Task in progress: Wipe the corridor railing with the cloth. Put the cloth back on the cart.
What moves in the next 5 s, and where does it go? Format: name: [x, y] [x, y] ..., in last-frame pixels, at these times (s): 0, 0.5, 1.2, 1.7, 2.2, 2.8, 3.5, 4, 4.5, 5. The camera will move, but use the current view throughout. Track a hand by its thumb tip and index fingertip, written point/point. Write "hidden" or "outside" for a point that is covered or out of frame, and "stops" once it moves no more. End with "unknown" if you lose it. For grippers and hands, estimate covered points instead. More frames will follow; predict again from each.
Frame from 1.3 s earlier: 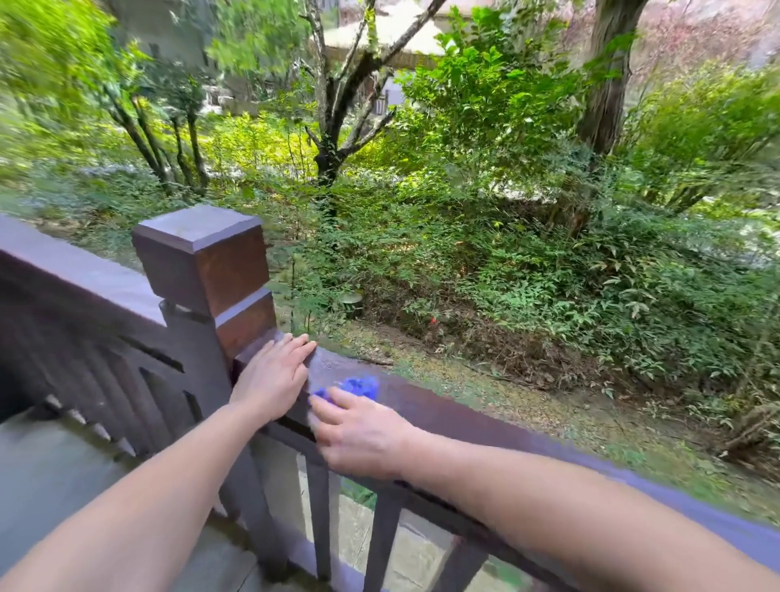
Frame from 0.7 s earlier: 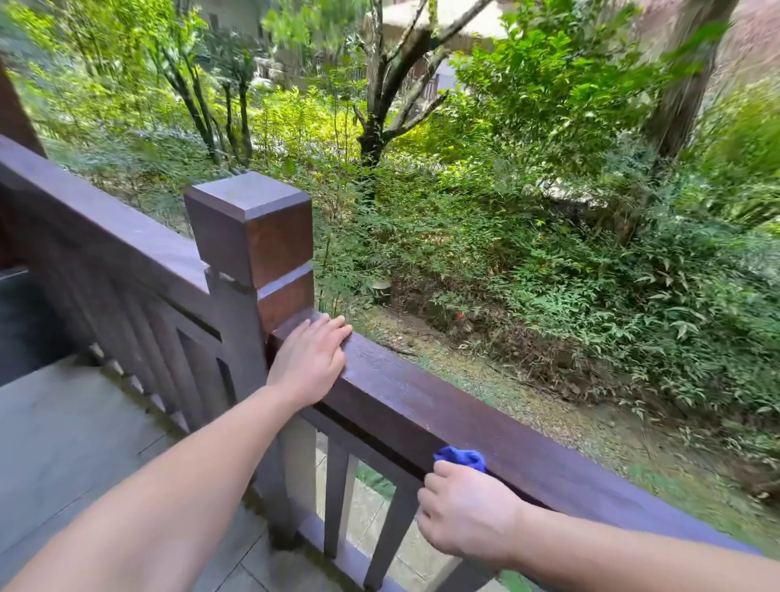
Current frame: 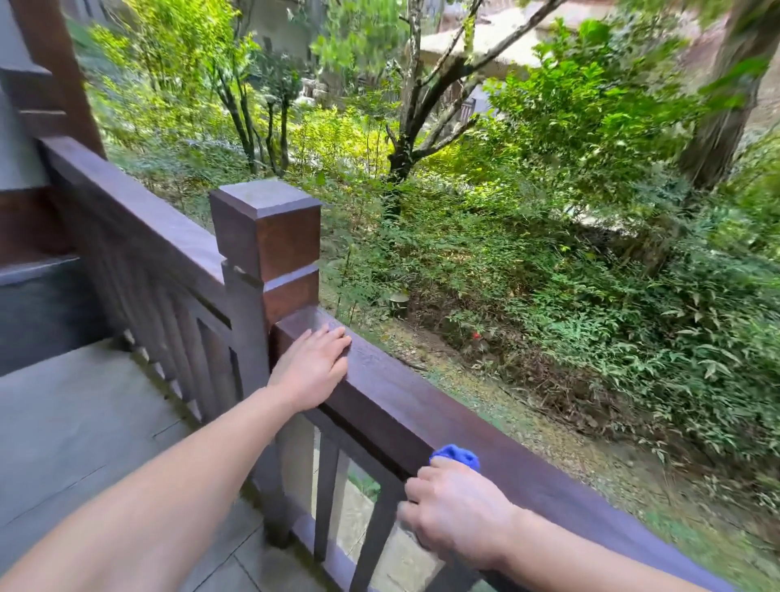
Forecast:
blue cloth: [456, 460] [432, 484] [424, 526] outside hidden hidden hidden hidden hidden hidden
left hand: [343, 355]/[351, 338] [358, 397]/[359, 390] [310, 545]/[284, 480] unknown
right hand: [434, 529]/[438, 531] [430, 495]/[434, 491] [402, 507]/[393, 496] outside unknown

